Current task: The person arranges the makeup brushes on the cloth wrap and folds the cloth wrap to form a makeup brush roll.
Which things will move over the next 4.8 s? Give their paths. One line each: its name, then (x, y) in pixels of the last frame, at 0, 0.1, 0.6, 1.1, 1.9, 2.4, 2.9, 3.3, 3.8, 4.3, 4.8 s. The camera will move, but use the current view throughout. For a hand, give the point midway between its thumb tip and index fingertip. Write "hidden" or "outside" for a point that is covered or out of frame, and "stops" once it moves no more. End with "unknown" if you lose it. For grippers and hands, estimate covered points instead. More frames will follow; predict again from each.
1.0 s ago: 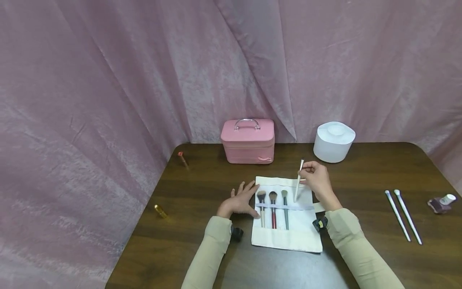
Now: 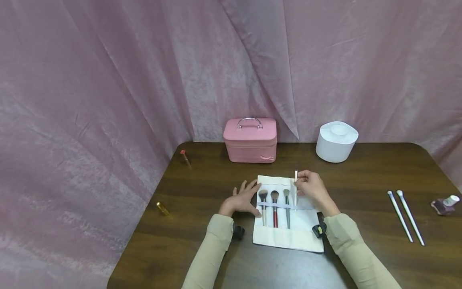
thin white brush with dark tip: (295, 191) (296, 192) (295, 196) (296, 197) (295, 203) (296, 207) (295, 211) stops
right hand: (293, 180) (292, 181) (292, 184) (292, 183) (292, 190) (292, 195) (294, 200) (293, 203) (294, 196) (314, 186) (344, 185)

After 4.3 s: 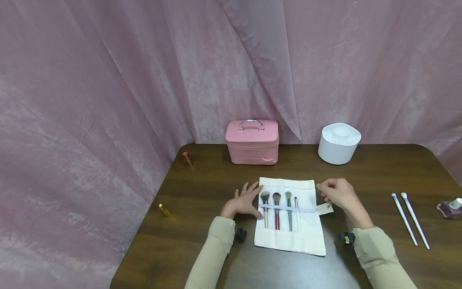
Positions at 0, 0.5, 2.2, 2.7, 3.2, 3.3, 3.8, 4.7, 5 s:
slim lavender brush with small tip: (405, 219) (405, 219) (394, 196) (390, 203) (387, 210) (381, 208) (360, 196) (333, 175) (322, 174)
right hand: (316, 188) (346, 187) (396, 201) unknown

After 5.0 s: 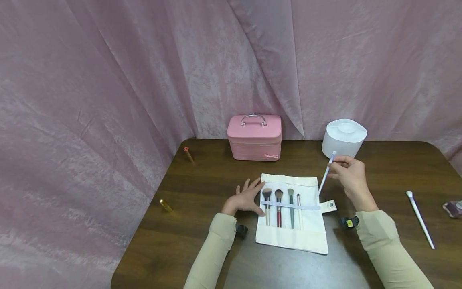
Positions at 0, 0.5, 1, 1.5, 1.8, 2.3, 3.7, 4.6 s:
slim lavender brush with small tip: (326, 173) (313, 178) (308, 184) (308, 190) (307, 195) (307, 201) (308, 214) (308, 214)
right hand: (328, 163) (312, 168) (306, 173) (304, 177) (303, 182) (303, 186) (305, 201) (335, 176)

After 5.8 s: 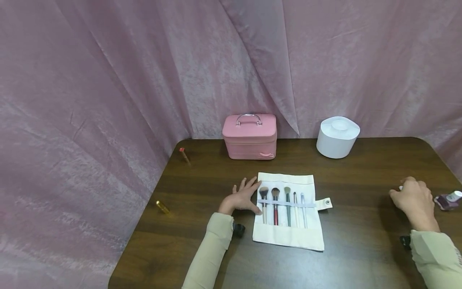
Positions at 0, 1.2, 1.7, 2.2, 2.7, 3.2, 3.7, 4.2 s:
lavender brush with fluffy white tip: (401, 189) (396, 209) (375, 190) (356, 177) (337, 168) (317, 171) (312, 180) (310, 192)
right hand: (395, 188) (385, 191) (367, 173) (355, 162) (338, 156) (316, 161) (310, 168) (307, 178)

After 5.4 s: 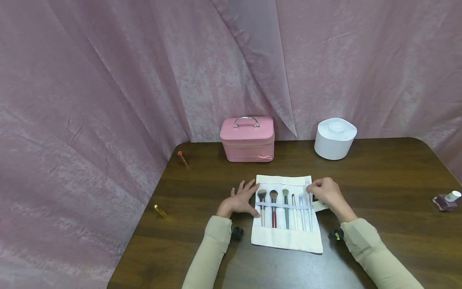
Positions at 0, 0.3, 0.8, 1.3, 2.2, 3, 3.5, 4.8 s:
thin white brush with dark tip: (295, 211) (295, 211) (295, 211) (295, 211) (295, 211) (293, 210) (292, 206) (287, 201)
slim lavender brush with small tip: (302, 213) (302, 213) (302, 213) (302, 213) (302, 213) (301, 210) (299, 205) (288, 195)
lavender brush with fluffy white tip: (309, 207) (309, 211) (309, 213) (309, 213) (309, 213) (307, 209) (305, 203) (288, 190)
right hand: (306, 190) (305, 194) (307, 202) (304, 196) (268, 229) (265, 249) (274, 247) (303, 234)

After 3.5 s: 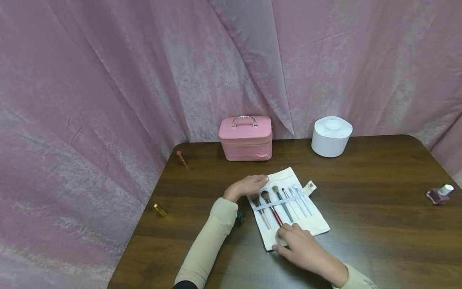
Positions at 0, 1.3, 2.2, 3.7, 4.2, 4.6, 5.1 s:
white cloth brush wrap: (286, 209) (284, 209) (283, 202) (283, 196) stops
slim lavender brush with small tip: (297, 201) (286, 192) stops
lavender brush with fluffy white tip: (303, 200) (286, 187) stops
left hand: (266, 177) (255, 223) (259, 221) (257, 195) (258, 192) (258, 190) (269, 198)
right hand: (273, 243) (302, 230) (301, 225) (305, 200) (302, 192) stops

